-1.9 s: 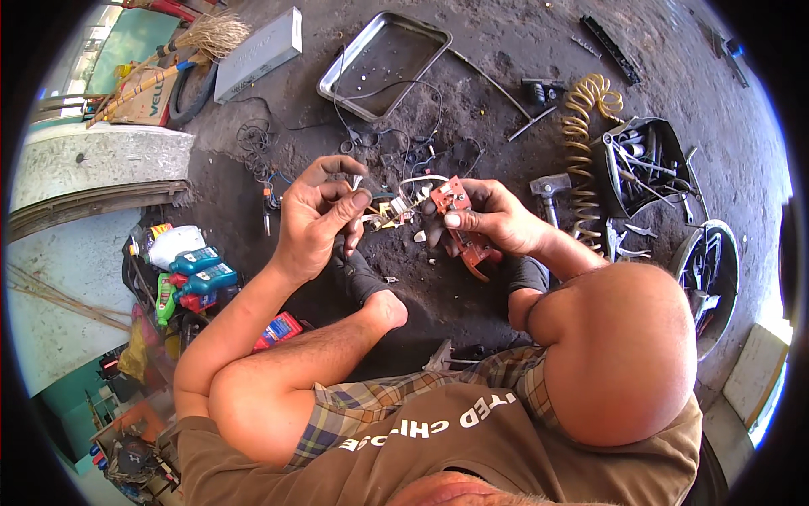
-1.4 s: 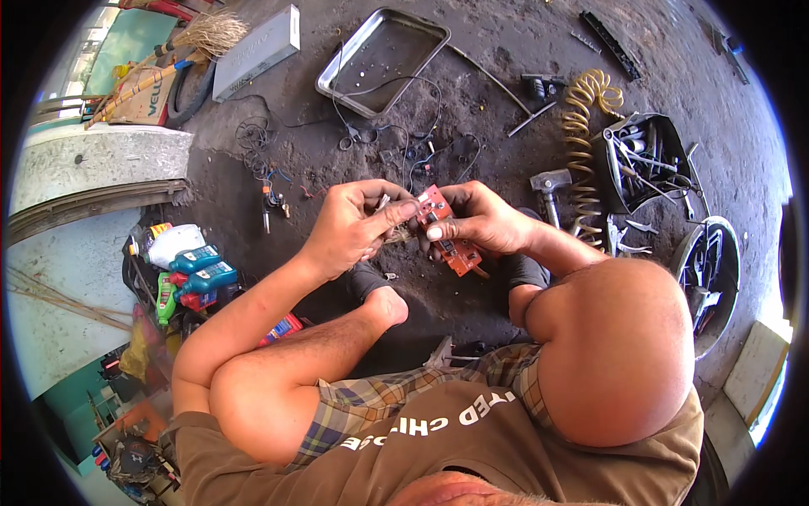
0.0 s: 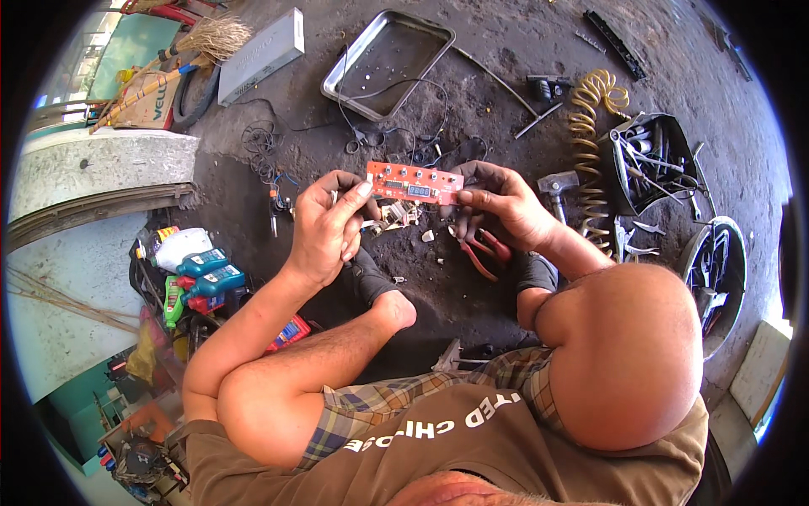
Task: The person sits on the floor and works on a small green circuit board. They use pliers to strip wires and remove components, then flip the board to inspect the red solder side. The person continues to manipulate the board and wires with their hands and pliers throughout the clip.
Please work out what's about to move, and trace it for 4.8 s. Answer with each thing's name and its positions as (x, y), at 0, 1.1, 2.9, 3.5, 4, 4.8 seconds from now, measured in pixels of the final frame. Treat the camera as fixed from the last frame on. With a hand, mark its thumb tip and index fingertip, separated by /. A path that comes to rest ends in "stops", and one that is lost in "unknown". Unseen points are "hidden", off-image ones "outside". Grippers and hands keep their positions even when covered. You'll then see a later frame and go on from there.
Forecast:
red display circuit board with green back: (415, 183) (421, 190) (437, 215) (431, 199) (426, 200) (423, 192)
left hand: (362, 184)/(369, 193) (372, 188)/(377, 195) (397, 201)/(399, 210) (386, 195)/(391, 197) (381, 194)/(390, 196) (380, 195)/(385, 195)
right hand: (463, 194)/(451, 186) (461, 185)/(456, 193) (446, 205)/(445, 214) (457, 177)/(440, 214) (453, 193)/(442, 185) (462, 187)/(446, 170)

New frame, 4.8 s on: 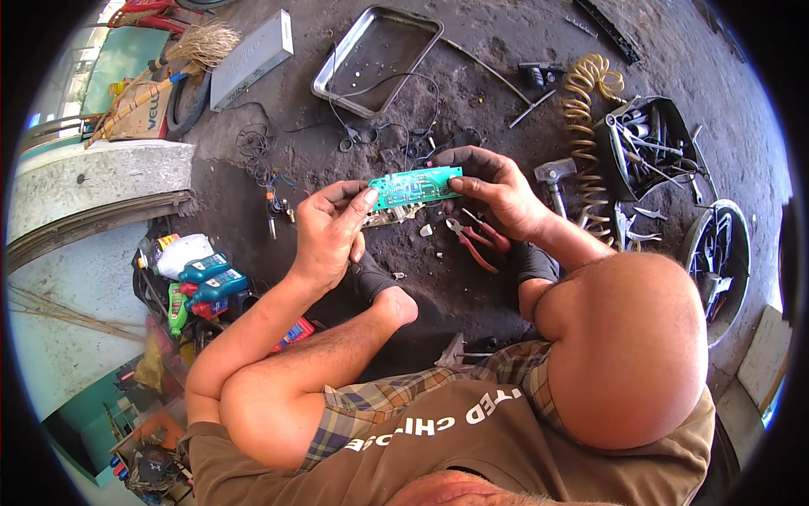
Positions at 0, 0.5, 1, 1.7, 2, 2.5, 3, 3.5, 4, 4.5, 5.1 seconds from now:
left hand: (371, 193)/(376, 193) (375, 199)/(377, 187) (376, 203)/(379, 189) (371, 201)/(373, 188) (368, 203)/(369, 182) (369, 202)/(360, 165) (369, 202)/(362, 166) (370, 202)/(364, 167) (372, 201)/(365, 169) (366, 196)/(374, 183) (361, 193)/(377, 185)
right hand: (454, 180)/(437, 163) (458, 171)/(445, 167) (459, 170)/(448, 165) (464, 161)/(443, 162) (464, 172)/(445, 155) (463, 176)/(446, 150) (463, 176)/(446, 150) (463, 175)/(448, 148) (463, 176)/(447, 148) (464, 170)/(452, 148) (461, 165)/(457, 163)

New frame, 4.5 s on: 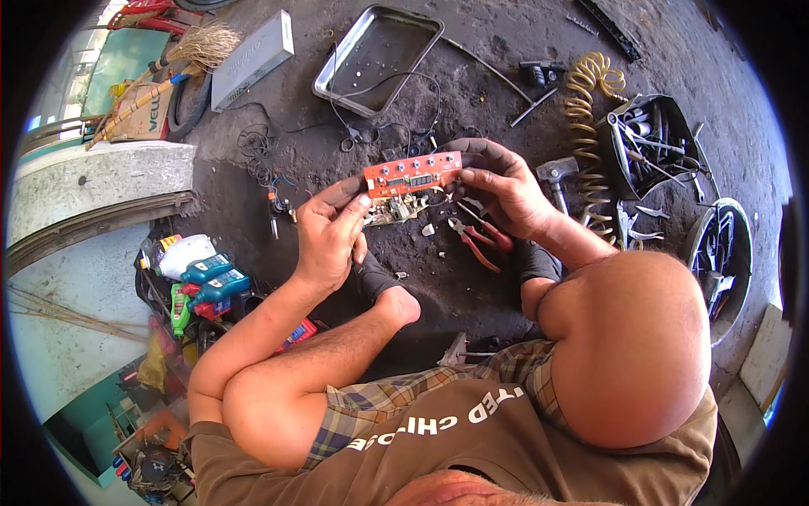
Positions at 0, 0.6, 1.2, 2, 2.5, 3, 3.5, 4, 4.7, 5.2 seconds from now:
red display circuit board with green back: (412, 175) (424, 182) (423, 186) (543, 46) (581, 27) stops
green main circuit board: (398, 209) (398, 209) (398, 209) (398, 209) (402, 222) (392, 180) (394, 193) (398, 175) (406, 180) (402, 169)
short grey ribbon cable with white plugs: (430, 191) (430, 191) (430, 191) (430, 191) (393, 155) (356, 122) (422, 191) (394, 250) (383, 207) (374, 195)
left hand: (367, 196)/(374, 183) (362, 193)/(378, 185) (365, 195)/(380, 185) (364, 196)/(378, 188) (392, 194)/(412, 188) (334, 124)/(341, 105) (396, 206)/(393, 178) (410, 202)/(411, 219) (384, 213)/(389, 202) (381, 199)/(382, 196)
right hand: (466, 170)/(453, 147) (463, 165)/(459, 163) (460, 172)/(459, 170) (557, 83)/(557, 83) (427, 256)/(397, 205) (408, 153)/(396, 166) (430, 200)/(408, 178) (439, 198)/(406, 171) (451, 166)/(413, 154) (446, 195)/(418, 144)

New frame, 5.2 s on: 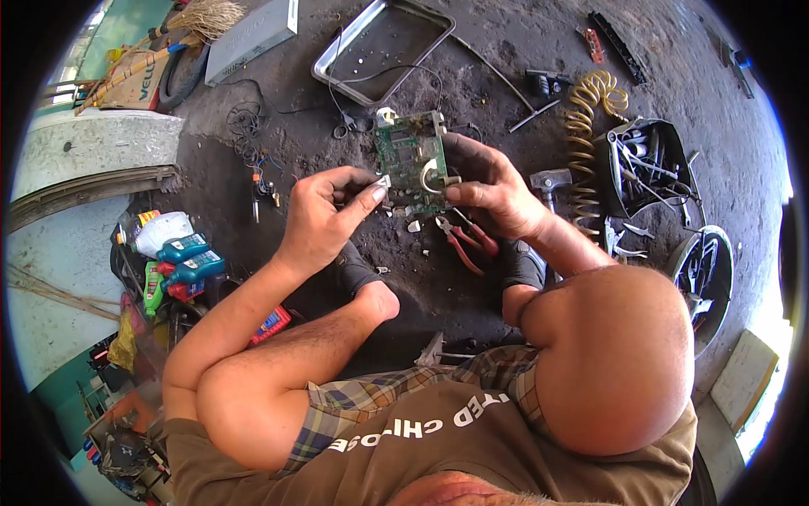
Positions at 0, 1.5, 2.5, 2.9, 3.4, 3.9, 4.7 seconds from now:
green main circuit board: (413, 163) (426, 170) (450, 182) (451, 190) (452, 191) (437, 220) (437, 217)
tan power circuit board: hidden (413, 137) (432, 138) (431, 143) (418, 160) (407, 177) hidden
short grey ribbon cable with white plugs: (377, 187) (379, 205) (371, 158) (348, 163) (234, 151) (270, 128) (270, 128)
flat cable with small metal connector: (427, 175) hidden (462, 206) (469, 209) (475, 208) (467, 234) (467, 220)
left hand: (378, 191)/(378, 188) (397, 208)/(382, 209) (382, 161)/(377, 159) (351, 169)/(358, 162) (222, 146)/(226, 148) (372, 181)/(382, 150) (388, 179)/(392, 187)
right hand: (449, 194)/(422, 139) (421, 198)/(406, 186) (447, 190)/(428, 175) (452, 186)/(438, 176) (458, 187)/(445, 177) (441, 217)/(430, 198) (452, 172)/(425, 180)

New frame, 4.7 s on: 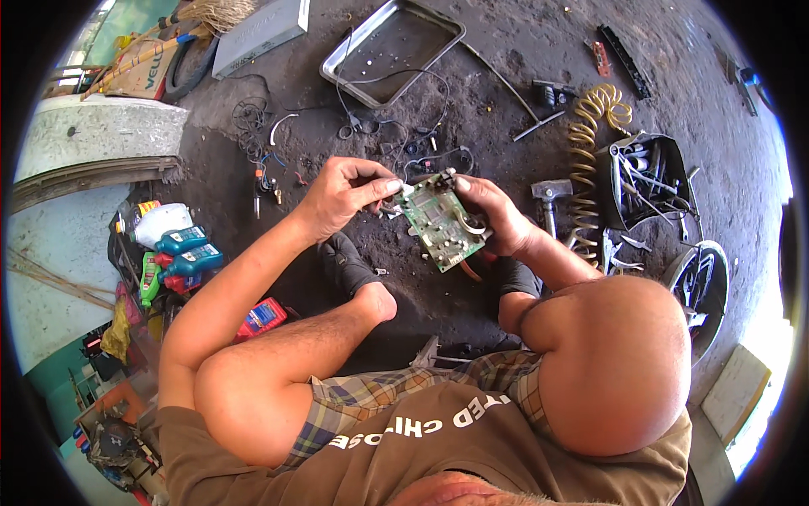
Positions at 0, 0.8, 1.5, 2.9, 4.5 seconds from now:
green main circuit board: (442, 223) (399, 173) (432, 206) hidden hidden
tan power circuit board: hidden (389, 213) hidden (420, 231) (420, 231)
flat cable with small metal connector: (469, 226) (455, 153) (467, 157) (414, 208) (419, 223)
left hand: (393, 183)/(397, 190) (376, 188)/(347, 205) (403, 223)/(395, 218) (409, 196)/(405, 222) (418, 237)/(407, 227)
right hand: (457, 179)/(429, 185) (486, 156)/(501, 116) (490, 170)/(469, 120) (427, 216)/(422, 213) (425, 235)/(424, 232)

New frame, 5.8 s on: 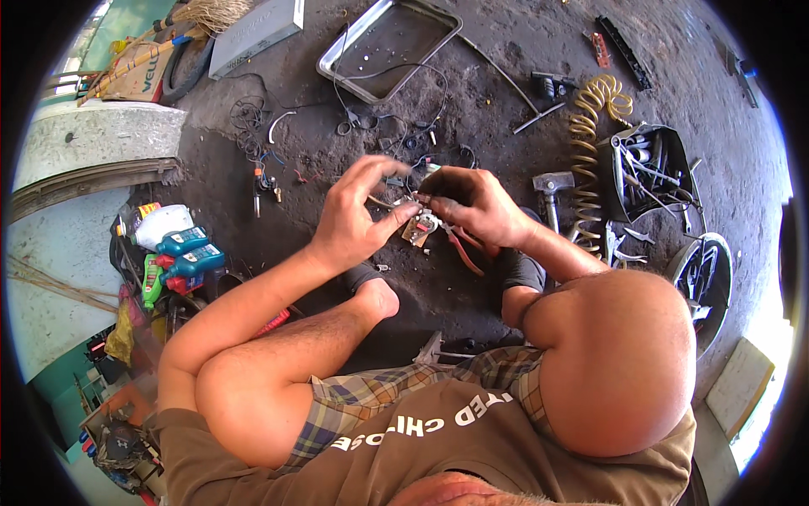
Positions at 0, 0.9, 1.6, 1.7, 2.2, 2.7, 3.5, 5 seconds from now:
flat cable with small metal connector: (411, 201) (425, 205) (425, 224) (422, 227) (425, 243) (426, 223) (424, 238) (423, 204)
left hand: (414, 200)/(409, 178) (408, 217)/(406, 212) (410, 245)/(400, 228) (410, 247)/(401, 230) (416, 263)/(398, 251) (419, 239)/(403, 236) (392, 245)/(394, 237) (403, 218)/(399, 217)
right hand: (430, 206)/(425, 196) (429, 220)/(427, 201) (431, 238)/(432, 216) (432, 241)/(433, 219) (435, 252)/(438, 232) (432, 228)/(440, 215) (421, 253)/(422, 238) (441, 192)/(437, 213)

